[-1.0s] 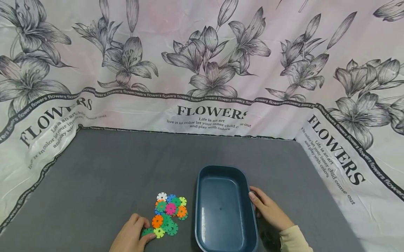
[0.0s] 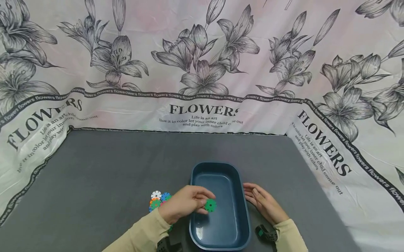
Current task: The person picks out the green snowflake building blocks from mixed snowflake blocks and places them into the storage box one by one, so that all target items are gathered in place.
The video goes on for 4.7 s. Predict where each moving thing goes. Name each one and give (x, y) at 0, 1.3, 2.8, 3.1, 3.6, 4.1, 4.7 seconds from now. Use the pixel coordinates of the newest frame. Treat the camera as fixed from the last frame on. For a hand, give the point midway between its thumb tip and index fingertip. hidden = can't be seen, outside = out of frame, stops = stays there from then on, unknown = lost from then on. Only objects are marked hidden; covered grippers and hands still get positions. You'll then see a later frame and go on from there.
green snowflake block: (210, 205) (228, 233) stops
green snowflake block: hidden hidden (159, 215) (148, 212) (152, 197) (200, 187) (231, 211)
left hand: (213, 199) (233, 212) (160, 214) (157, 211) (158, 195) (201, 183) (232, 206)
right hand: (250, 187) (252, 187) (242, 183) stops

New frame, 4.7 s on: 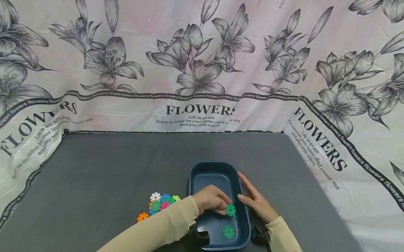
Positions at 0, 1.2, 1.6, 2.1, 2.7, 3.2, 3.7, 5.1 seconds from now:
green snowflake block: (230, 210) (227, 219) stops
green snowflake block: (156, 206) (156, 206) (156, 206) (153, 203) (160, 190) (213, 190) (226, 203) (224, 205)
left hand: (231, 205) (178, 181) (162, 204) (160, 203) (166, 186) (215, 184) (228, 199) (181, 184)

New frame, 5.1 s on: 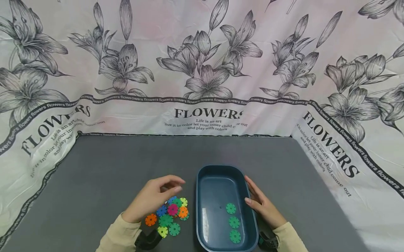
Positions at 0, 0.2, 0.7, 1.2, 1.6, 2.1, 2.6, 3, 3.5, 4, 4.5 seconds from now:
green snowflake block: (177, 203) (177, 203) (177, 203) (177, 198) (200, 183) (227, 187) (231, 196) stops
left hand: (188, 186) (175, 190) (187, 203) (183, 194) (201, 178) (229, 182) (233, 191) (232, 191) (236, 191) (215, 180) (181, 206)

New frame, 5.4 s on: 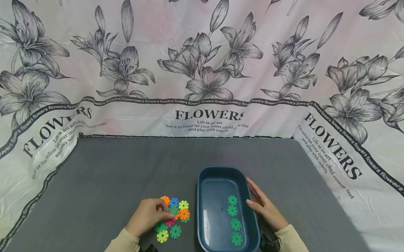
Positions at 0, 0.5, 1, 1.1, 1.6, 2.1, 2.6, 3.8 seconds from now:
green snowflake block: (172, 212) (179, 192) (226, 185) (228, 187) (229, 189) stops
left hand: (176, 213) (185, 185) (227, 180) (229, 182) (230, 185) (233, 184) (236, 180) (165, 224)

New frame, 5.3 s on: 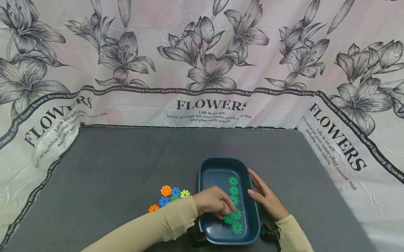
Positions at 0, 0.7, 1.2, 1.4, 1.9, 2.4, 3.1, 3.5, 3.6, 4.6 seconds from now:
green snowflake block: (230, 218) (226, 229) stops
green snowflake block: (175, 198) (175, 198) (175, 199) (175, 199) (174, 200) (175, 200) (222, 191) (226, 206) (227, 209) (225, 217)
left hand: (234, 212) (233, 224) (208, 184) (186, 195) (181, 200) (181, 198) (225, 186) (230, 200) (231, 203) (219, 192)

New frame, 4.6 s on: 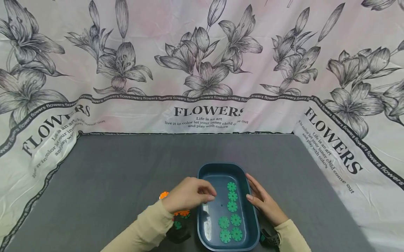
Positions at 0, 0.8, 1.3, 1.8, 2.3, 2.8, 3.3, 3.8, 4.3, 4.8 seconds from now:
green snowflake block: (185, 213) (185, 213) (183, 215) (181, 192) (220, 197) (221, 209) stops
orange snowflake block: (184, 212) (181, 214) (180, 220) (182, 224) stops
left hand: (217, 198) (189, 213) (183, 213) (188, 189) (224, 192) (226, 202) (227, 196) (169, 209) (182, 227) (179, 229)

